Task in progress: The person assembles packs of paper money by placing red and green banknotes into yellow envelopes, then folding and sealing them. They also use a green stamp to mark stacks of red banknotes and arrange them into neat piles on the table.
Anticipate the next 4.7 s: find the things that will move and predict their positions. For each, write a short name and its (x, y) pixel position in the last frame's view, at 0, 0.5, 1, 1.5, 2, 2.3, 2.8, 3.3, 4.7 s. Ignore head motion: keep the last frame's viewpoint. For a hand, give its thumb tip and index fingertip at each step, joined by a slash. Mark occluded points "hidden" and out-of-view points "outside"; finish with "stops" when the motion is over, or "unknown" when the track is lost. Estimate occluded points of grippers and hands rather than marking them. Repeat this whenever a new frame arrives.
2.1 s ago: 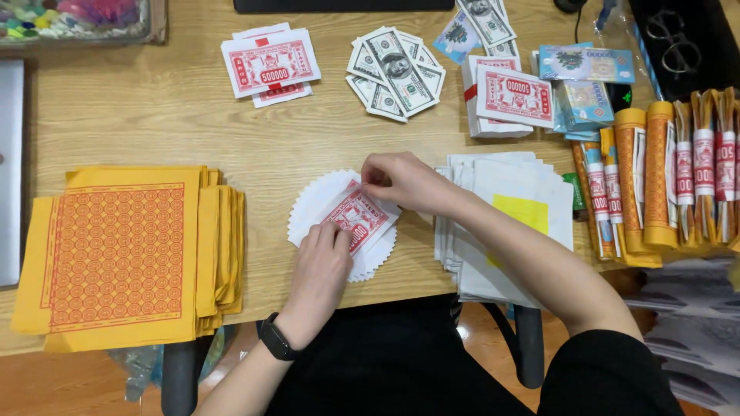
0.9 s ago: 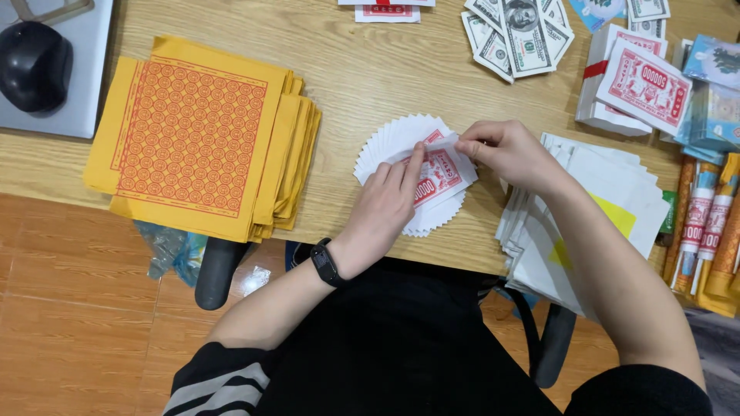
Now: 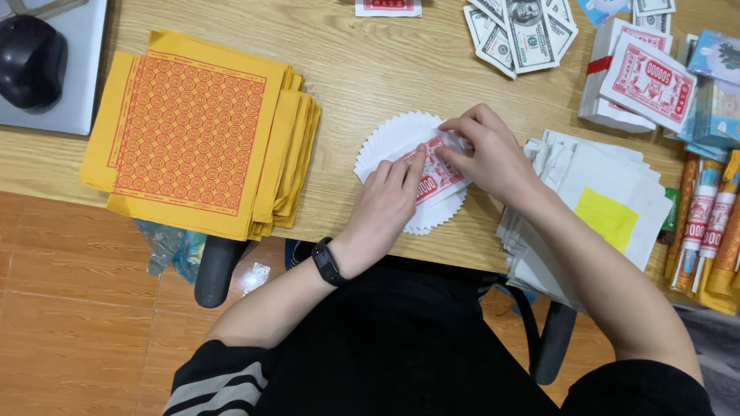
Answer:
left hand: (403, 195)/(422, 148) (402, 197)/(422, 151) (406, 193)/(427, 143) (405, 187)/(427, 154) (405, 192)/(426, 151) (404, 188)/(425, 147) (404, 191)/(422, 151) (403, 189)/(416, 139) outside/(369, 8)
right hand: (443, 152)/(445, 131) (454, 135)/(452, 129) (455, 161)/(452, 156) (449, 131)/(443, 119) (443, 121)/(435, 119) (442, 133)/(437, 122) (429, 124)/(424, 113) (437, 147)/(431, 132) (424, 43)/(421, 37)

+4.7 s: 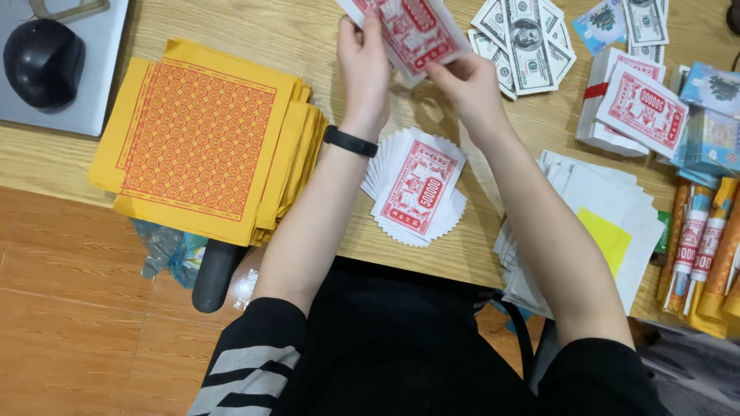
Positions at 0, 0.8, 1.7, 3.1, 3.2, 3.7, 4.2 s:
small bunch of red banknotes: (410, 29) outside (409, 25) stops
left hand: (374, 15)/(378, 28) (370, 38)/(364, 26) (404, 210)/(413, 205) stops
right hand: (428, 63)/(425, 57) outside/(418, 10) (418, 164)/(418, 121) (412, 149)/(393, 130) (412, 148)/(395, 133) (409, 145)/(397, 135) (413, 161)/(404, 139)

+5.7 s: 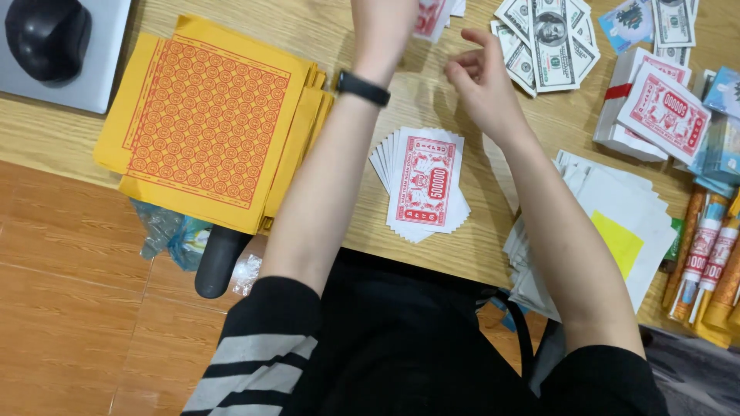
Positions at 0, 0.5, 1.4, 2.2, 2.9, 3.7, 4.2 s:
left hand: outside/(410, 7) (446, 34)/(451, 41) (424, 201)/(432, 193) (420, 200)/(428, 196) (417, 199)/(430, 178) (403, 207)/(415, 151) (421, 187)/(417, 158)
right hand: (450, 67)/(461, 36) (446, 87)/(454, 47) (459, 128)/(432, 120) (431, 138)/(427, 128) (417, 139)/(403, 128) (438, 139)/(413, 110) (452, 160)/(425, 113)

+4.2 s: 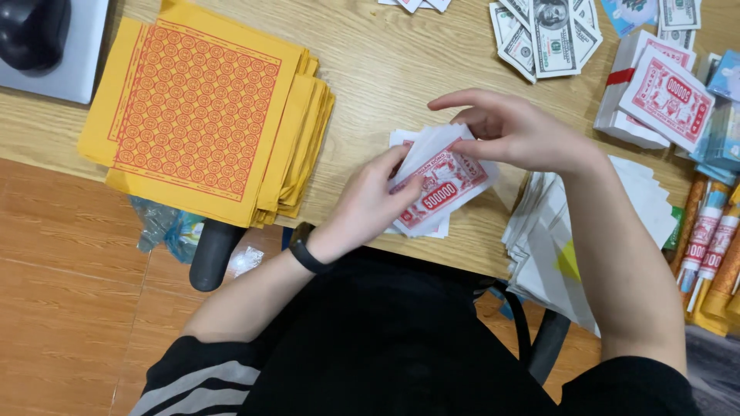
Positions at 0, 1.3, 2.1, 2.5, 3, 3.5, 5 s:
fanned stack of red banknotes: (425, 220) (425, 220) (425, 220) (425, 220) (425, 220) (418, 166) (459, 189)
small bunch of red banknotes: (443, 181) (491, 24) outside outside outside stops
red banknote bundle with red band: (667, 97) (667, 97) (667, 97) (667, 97) (667, 97) (667, 97) (658, 115)
left hand: (424, 184)/(419, 154) (439, 35)/outside (397, 10)/outside (401, 21)/(395, 7) (413, 26)/(411, 12) (429, 203)/(428, 204) (457, 199)/(465, 190)
right hand: (456, 156)/(427, 108) (502, 38)/(500, 26) outside outside outside (439, 138)/(436, 114) (657, 120)/(691, 79)

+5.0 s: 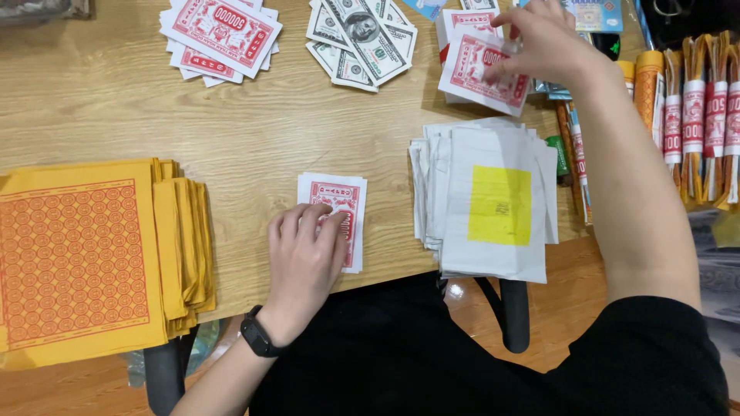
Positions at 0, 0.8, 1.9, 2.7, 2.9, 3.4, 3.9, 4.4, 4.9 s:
fanned stack of red banknotes: (332, 220) (305, 231) stops
red banknote bundle with red band: (486, 70) (486, 81) (402, 196) (368, 178) (359, 173) (356, 178) (321, 231) (326, 243) (325, 272)
green lighter: (557, 157) (557, 157) (568, 102) (526, 110) (488, 179) (336, 214) (347, 242) (327, 249) (385, 270)
left hand: (338, 227)/(340, 217) (399, 159)/(410, 145) (397, 181)/(432, 161) (342, 171)/(390, 118) (340, 155)/(383, 108) (321, 154)/(369, 138) (282, 197)/(342, 159) (290, 224)/(328, 179) (290, 236)/(324, 185)
right hand: (485, 76)/(496, 30) (485, 67)/(499, 66) (570, 95)/(582, 94) (522, 136)/(533, 125) (511, 186)/(498, 159) (352, 209)/(339, 204) (349, 249)/(337, 228) (339, 265)/(328, 243) (386, 288)/(379, 266)

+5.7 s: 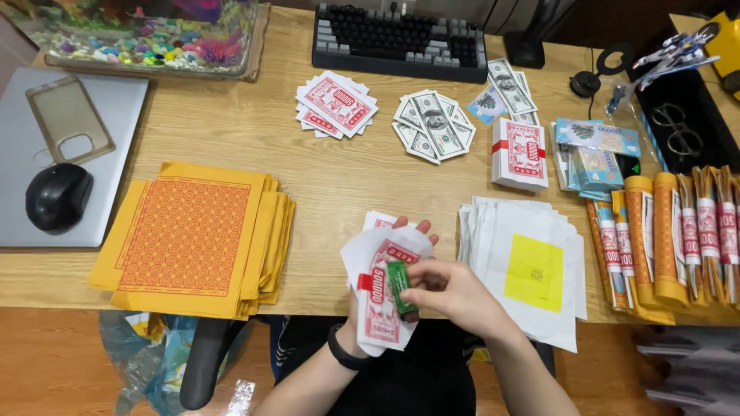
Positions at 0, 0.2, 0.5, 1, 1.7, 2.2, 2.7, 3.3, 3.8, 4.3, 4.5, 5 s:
red banknote bundle with red band: (387, 289) (384, 281) (378, 281) (366, 267) (366, 275) (369, 275) (375, 266) (378, 264) (387, 270) (384, 264) (379, 261) (375, 261)
green lighter: (401, 289) (408, 275) (362, 295) (367, 258) (383, 251) (368, 274) (415, 258) (383, 263) (379, 300) (383, 262) (389, 288) (357, 269)
left hand: (379, 253)/(405, 221) (379, 240)/(398, 216) (383, 235)/(400, 212) (348, 223)/(385, 208) (414, 233)/(427, 223) (381, 242)/(404, 221) (393, 241)/(415, 221) (370, 234)/(394, 212) (363, 234)/(393, 211) (326, 255)/(360, 231) (333, 240)/(370, 214) (327, 234)/(374, 203)
right hand: (401, 295)/(400, 278) (415, 291)/(405, 272) (377, 288)/(368, 280) (364, 266)/(363, 247) (388, 265)/(382, 245) (386, 280)/(381, 263) (422, 269)/(416, 250) (383, 277)/(385, 265) (395, 296)/(388, 287) (380, 275)/(384, 260) (401, 285)/(387, 274) (374, 278)/(365, 265)

